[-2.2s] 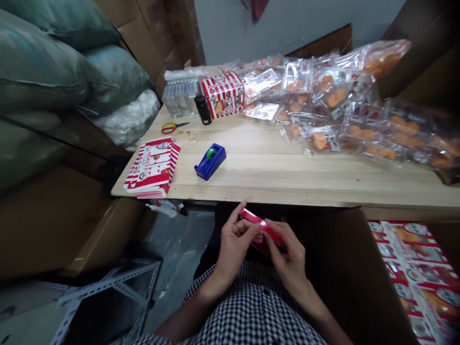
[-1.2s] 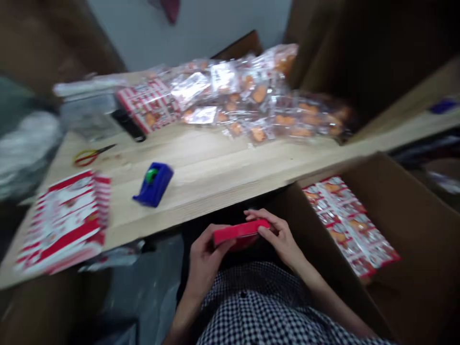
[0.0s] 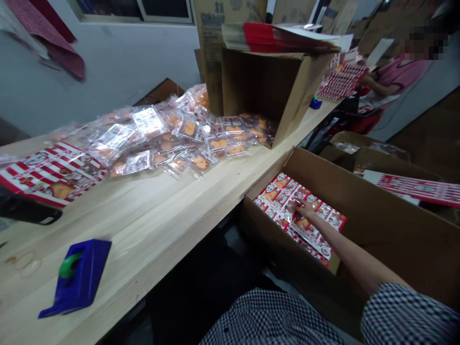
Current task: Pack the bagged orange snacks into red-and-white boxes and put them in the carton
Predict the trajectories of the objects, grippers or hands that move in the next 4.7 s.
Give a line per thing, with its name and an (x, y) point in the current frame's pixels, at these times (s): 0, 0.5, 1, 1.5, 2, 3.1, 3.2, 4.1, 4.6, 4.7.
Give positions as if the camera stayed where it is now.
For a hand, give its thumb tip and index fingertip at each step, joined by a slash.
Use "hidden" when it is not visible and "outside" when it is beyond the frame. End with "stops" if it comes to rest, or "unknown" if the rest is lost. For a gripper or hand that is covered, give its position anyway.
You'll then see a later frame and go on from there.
red-and-white snack box: hidden outside (179, 253) (193, 305) (191, 283) (178, 289) (191, 289) (200, 298) (199, 302) (196, 305)
right hand: (294, 195)/(295, 194) (259, 242)/(252, 230) (191, 257)/(185, 246) (195, 292)/(188, 289) (192, 319)/(183, 256) (189, 289)/(197, 234) (195, 276)/(192, 243) (205, 289)/(196, 271) (201, 275)/(196, 271) (197, 276)/(193, 272)

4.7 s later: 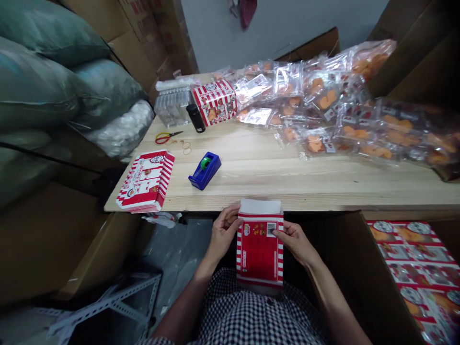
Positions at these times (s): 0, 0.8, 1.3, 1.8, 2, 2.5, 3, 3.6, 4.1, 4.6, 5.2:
red-and-white snack box: (259, 247) (264, 249) (264, 249) (265, 252) (266, 251) (267, 254) (268, 259) (265, 258) (269, 259) (265, 225) (259, 230)
strip of clear tape: hidden hidden hidden hidden hidden hidden hidden hidden (189, 178) (213, 198) (247, 225)
left hand: (241, 220)/(240, 209) (246, 214)/(243, 210) (250, 211)/(251, 202) (253, 219)/(259, 218) (255, 215)/(260, 211) (257, 221)/(262, 219) (254, 245)/(265, 231) (197, 171)/(195, 178) (190, 180)/(194, 180) (206, 200)/(207, 197) (252, 227)/(232, 202)
right hand: (273, 231)/(267, 225) (280, 214)/(278, 215) (278, 210)/(275, 203) (278, 220)/(285, 225) (277, 217)/(270, 206) (277, 220)/(268, 218) (277, 239)/(269, 230) (271, 233)/(264, 228) (281, 234)/(275, 227) (289, 224)/(285, 216) (267, 241)/(254, 230)

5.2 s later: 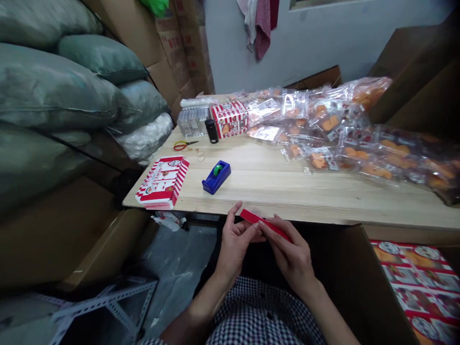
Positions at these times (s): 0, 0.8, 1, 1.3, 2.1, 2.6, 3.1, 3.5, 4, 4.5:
red-and-white snack box: (264, 228) (257, 199) (255, 190) (256, 189) (260, 188) (255, 188) (256, 190) (259, 176) (267, 196) (268, 201)
clear bag of orange snacks: (315, 159) (315, 159) (315, 159) (314, 151) (310, 152) (305, 188) (301, 198) (241, 193) (195, 198) (219, 210)
left hand: (259, 223)/(242, 203) (251, 189)/(254, 191) (247, 182)/(247, 181) (247, 181)/(247, 174) (256, 182)/(260, 177) (273, 179)/(268, 166) (279, 189)/(286, 183) (223, 195)/(226, 190) (187, 208)/(184, 203) (213, 214)/(214, 210)
right hand: (271, 238)/(261, 225) (307, 177)/(308, 170) (299, 163)/(312, 153) (314, 162)/(312, 159) (325, 158)/(330, 158) (326, 189)/(334, 183) (320, 189)/(320, 173) (269, 174)/(263, 168) (256, 203)/(261, 179) (266, 219)/(255, 185)

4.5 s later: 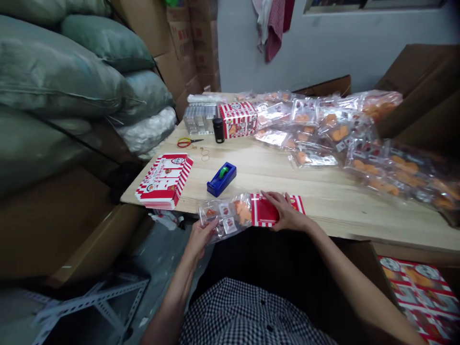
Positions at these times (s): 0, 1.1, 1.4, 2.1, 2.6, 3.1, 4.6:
red-and-white snack box: (277, 210) (278, 215) (276, 217) (277, 218) (272, 255) (265, 265) (262, 263)
clear bag of orange snacks: (226, 216) (237, 212) (237, 212) (256, 193) (274, 233) (266, 250) (264, 243)
left hand: (219, 220)/(219, 214) (236, 210)/(236, 205) (232, 208)/(231, 209) (256, 201)/(251, 191) (263, 246)/(264, 233) (254, 243)/(257, 245) (250, 243)/(259, 237)
right hand: (272, 227)/(263, 192) (273, 232)/(263, 199) (270, 234)/(260, 199) (266, 226)/(278, 191) (297, 242)/(293, 225) (281, 249)/(277, 248) (279, 247)/(278, 241)

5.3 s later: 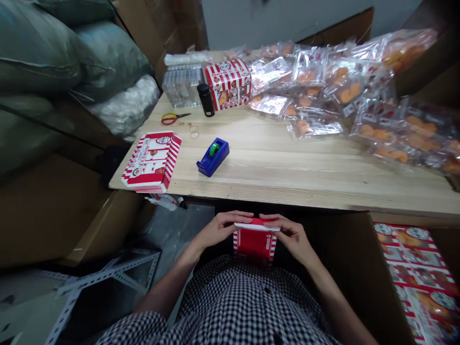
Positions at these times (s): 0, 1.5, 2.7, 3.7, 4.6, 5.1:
red-and-white snack box: (255, 241) (252, 239) (254, 245) (253, 240) (255, 244) (284, 191)
strip of clear tape: hidden hidden hidden hidden (197, 167) (238, 175)
left hand: (244, 226)/(253, 221) (242, 217)/(250, 214) (250, 245)/(261, 233) (221, 193)/(217, 177) (201, 172)/(200, 177) (235, 178)/(239, 179)
right hand: (271, 229)/(265, 226) (266, 221)/(256, 214) (269, 247)/(260, 226) (265, 231)/(253, 224) (265, 232)/(254, 225) (304, 198)/(297, 185)

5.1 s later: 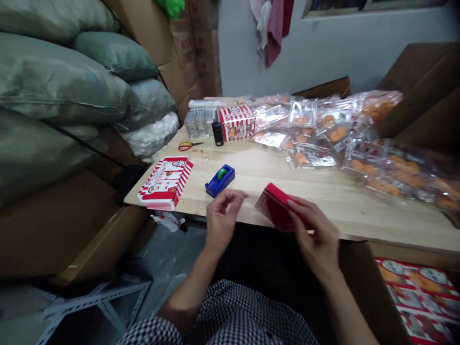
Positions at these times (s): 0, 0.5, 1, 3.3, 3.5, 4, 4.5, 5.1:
red-and-white snack box: (279, 209) (277, 200) (276, 201) hidden (450, 301) stops
red-and-white snack box: (166, 181) (166, 181) (166, 181) (212, 157) (272, 210) (273, 219) (273, 231) (264, 248)
strip of clear tape: (243, 196) (273, 199) (267, 196) hidden hidden hidden hidden hidden
left hand: (241, 198)/(244, 199) (278, 197)/(280, 207) (269, 200)/(257, 193) (192, 192)/(194, 182) (249, 220)/(247, 206) (271, 241)/(252, 213) (265, 239)/(268, 226) (250, 228)/(252, 221)
right hand: (298, 218)/(291, 206) (286, 210)/(280, 191) (286, 212)/(277, 199) (332, 202)/(334, 183) (286, 211)/(279, 203) (275, 233)/(285, 215) (289, 232)/(280, 218) (279, 243)/(272, 234)

